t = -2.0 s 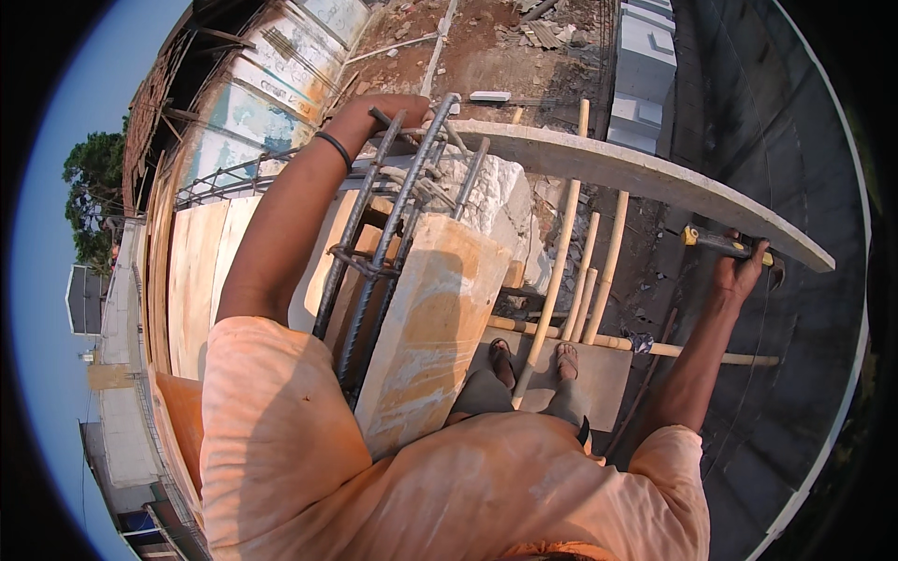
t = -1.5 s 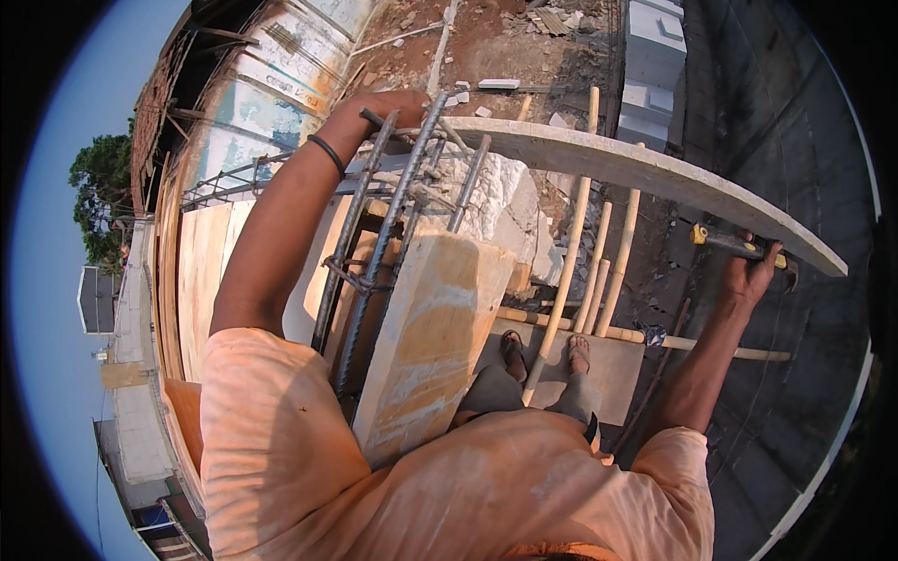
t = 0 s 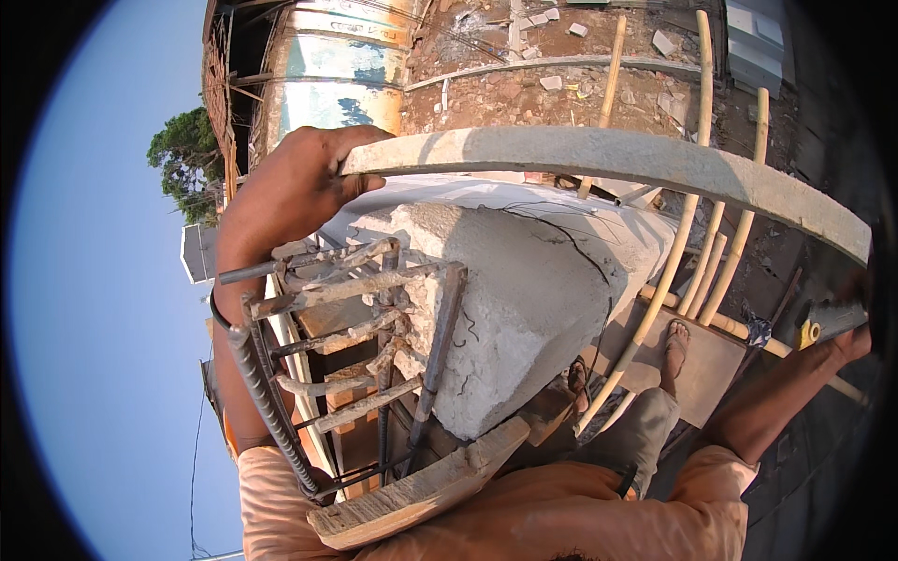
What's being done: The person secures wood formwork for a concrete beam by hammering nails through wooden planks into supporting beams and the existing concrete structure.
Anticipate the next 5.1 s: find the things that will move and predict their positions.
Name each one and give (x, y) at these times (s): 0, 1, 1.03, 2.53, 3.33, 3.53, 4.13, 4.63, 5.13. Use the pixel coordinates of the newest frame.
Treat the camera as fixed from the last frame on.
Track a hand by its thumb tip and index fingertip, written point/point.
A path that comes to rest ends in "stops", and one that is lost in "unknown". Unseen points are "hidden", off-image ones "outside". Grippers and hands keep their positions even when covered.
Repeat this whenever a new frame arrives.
long weathered wooden plank: (617, 154) (204, 126) (187, 158) (275, 386) hidden hidden hidden hidden hidden
claw hammer with yellow and black handle: (839, 320) hidden (860, 347) (628, 207) (542, 170) (540, 189) (564, 194) (583, 189) (607, 183)
left hand: (375, 184)/(385, 153) (186, 112)/(181, 102) (163, 138)/(148, 127) (235, 344)/(224, 307) (338, 413)/(286, 287) (340, 419)/(282, 286) (337, 411)/(277, 288) (335, 415)/(271, 289) (334, 404)/(270, 291)

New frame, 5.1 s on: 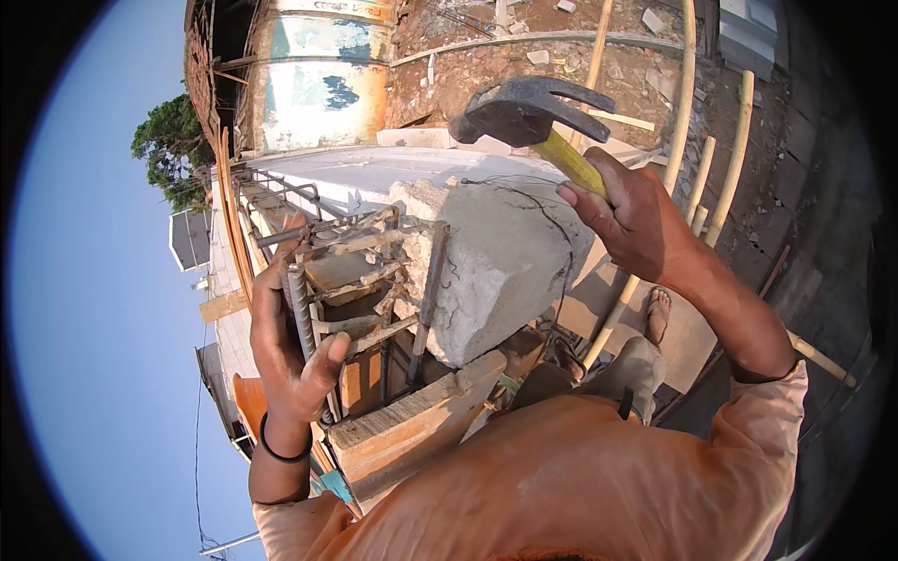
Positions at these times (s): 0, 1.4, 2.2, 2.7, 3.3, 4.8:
claw hammer with yellow and black handle: (568, 160) (549, 123) (480, 136) (507, 163) (496, 153) (558, 142)
right hand: (564, 197)/(579, 193) (534, 172)/(557, 178) (494, 167)/(526, 161) (517, 185)/(552, 183) (510, 176)/(545, 178) (563, 180)/(590, 197)

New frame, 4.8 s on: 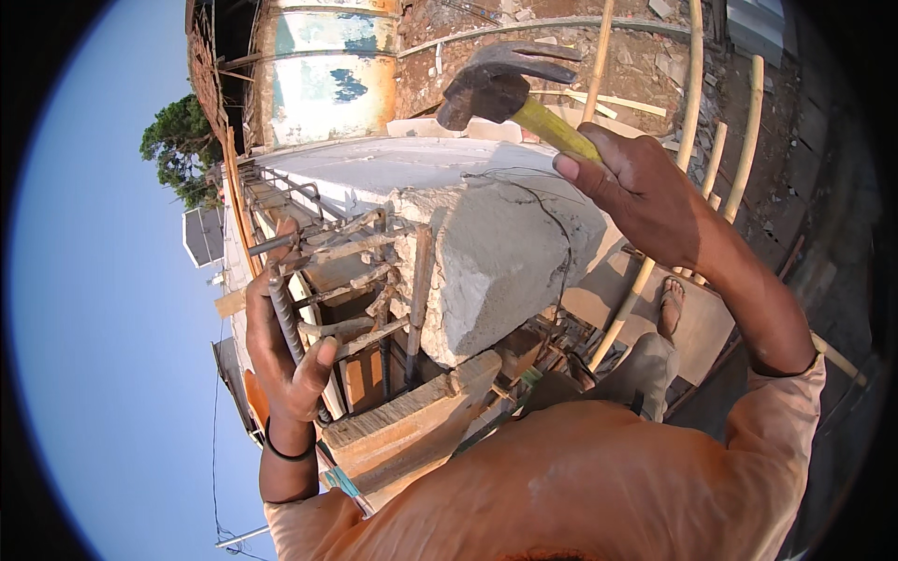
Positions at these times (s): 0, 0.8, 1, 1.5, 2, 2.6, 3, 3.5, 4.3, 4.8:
claw hammer with yellow and black handle: (556, 132) (562, 146) (539, 162) (537, 160) (559, 175) (537, 174) (523, 130) (513, 126) (519, 164) (530, 174)
right hand: (560, 172)/(592, 189) (565, 181)/(603, 202) (548, 186)/(583, 195) (547, 173)/(579, 185) (570, 185)/(600, 197) (546, 190)/(580, 201) (536, 173)/(568, 184) (525, 168)/(565, 187) (526, 182)/(572, 194) (541, 184)/(576, 192)

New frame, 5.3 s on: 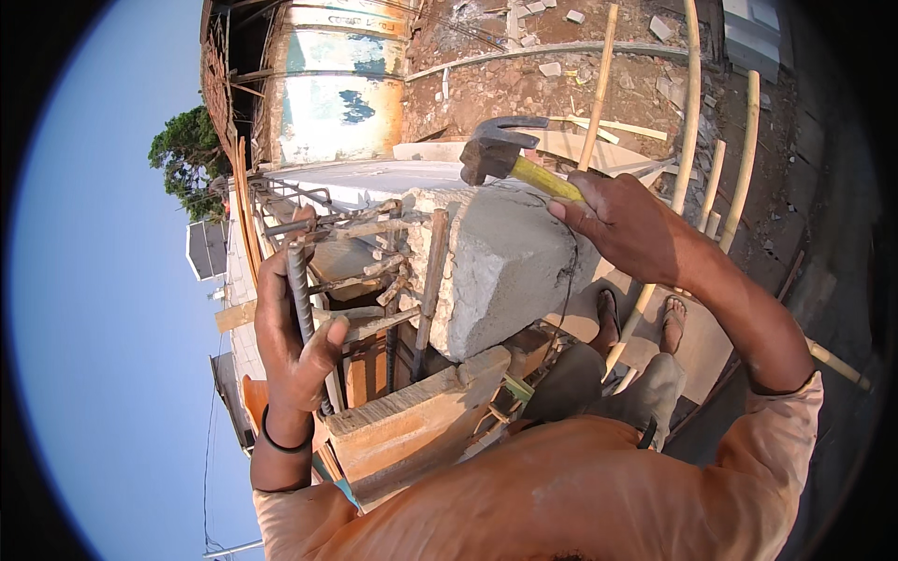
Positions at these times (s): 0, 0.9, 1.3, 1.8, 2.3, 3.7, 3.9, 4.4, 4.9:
claw hammer with yellow and black handle: (544, 180) (559, 91) (514, 171) (498, 130) (566, 145) (459, 518) (353, 549) (275, 470) (222, 452)
orange plastic bucket: (254, 400) (254, 400) (254, 400) (254, 400) (254, 400) (254, 400) (254, 400) (278, 463) (268, 461)
left hand: (350, 322)/(303, 238) (355, 324)/(307, 247) (352, 323)/(307, 251) (355, 325)/(308, 249) (356, 321)/(302, 238) (276, 324)/(254, 303) (272, 369)/(264, 362) (282, 444)/(274, 439) (288, 464)/(278, 449)
right hand: (561, 196)/(592, 209) (532, 161)/(554, 165) (524, 180)/(565, 189) (496, 173)/(542, 183) (566, 188)/(593, 198) (459, 512)/(461, 468) (367, 538)/(355, 498) (303, 483)/(292, 444) (241, 462)/(240, 440)

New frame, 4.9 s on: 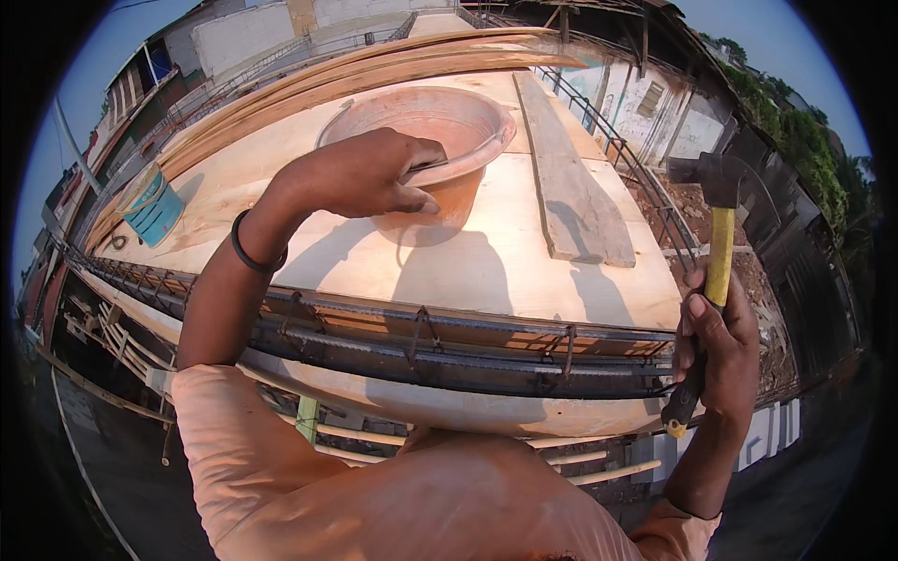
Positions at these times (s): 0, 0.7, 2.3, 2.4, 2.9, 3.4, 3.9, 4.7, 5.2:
long weathered wooden plank: (570, 180) (570, 180) (570, 180) (570, 180) (570, 180) (571, 185) (587, 199) (629, 304) (613, 325)
claw hammer with yellow and black handle: (717, 278) (554, 137) (553, 134) (548, 130) (633, 164) (638, 215) (669, 224) (733, 363) (708, 425)
orange plastic bucket: (425, 157) (406, 178) (426, 161) (431, 160) (422, 146) stops
long steel nail: hidden hidden (438, 145) (454, 119) (575, 157) (559, 197) (538, 189) (549, 216) (579, 238)
left hand: (424, 204)/(424, 170) (441, 226)/(437, 214) (421, 129)/(422, 125) (428, 115)/(426, 111) (560, 185)/(543, 183) (554, 218)/(550, 223) (539, 212)/(542, 221) (551, 248)/(550, 257) (586, 257)/(589, 264)
right hand: (693, 290)/(688, 277) (519, 163)/(538, 153) (523, 146)/(533, 145) (512, 131)/(525, 139) (610, 173)/(619, 182) (619, 225)/(628, 224) (640, 230)/(647, 225) (705, 380)/(718, 351) (660, 446)/(687, 427)

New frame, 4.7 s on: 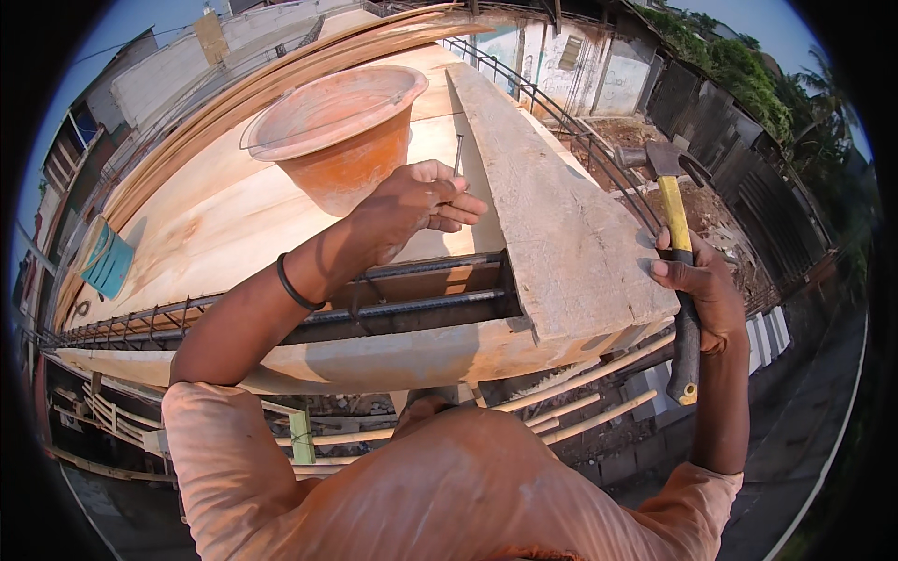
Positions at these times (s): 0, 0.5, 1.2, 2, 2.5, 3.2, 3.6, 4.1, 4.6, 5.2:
long weathered wooden plank: (550, 210) (550, 249) (785, 236) hidden (699, 275) (642, 281) (678, 307) (686, 340) (661, 296) (769, 383)
claw hammer with yellow and black handle: (679, 245) (673, 311) (671, 346) (826, 322) (728, 404) (706, 424) (718, 422) (695, 408) (682, 390) (720, 452)
long steel nail: (457, 154) (493, 168) (720, 109) (691, 75) (587, 223) (540, 279) (536, 246) (513, 228) (542, 259) (436, 271)
left hand: (466, 181)/(469, 193) (502, 183)/(510, 191) (709, 131)/(705, 143) (670, 90)/(669, 67) (555, 206)/(554, 200) (526, 254)/(540, 246) (528, 255)/(553, 239) (512, 246)/(507, 239) (526, 267)/(543, 253) (433, 286)/(419, 296)
right hand: (654, 267)/(660, 239) (627, 342)/(651, 320) (618, 344)/(638, 348) (848, 292)/(846, 267) (777, 417)/(774, 374) (753, 404)/(746, 392) (767, 404)/(759, 398) (751, 387)/(737, 375) (724, 351)/(716, 340) (753, 450)/(757, 427)

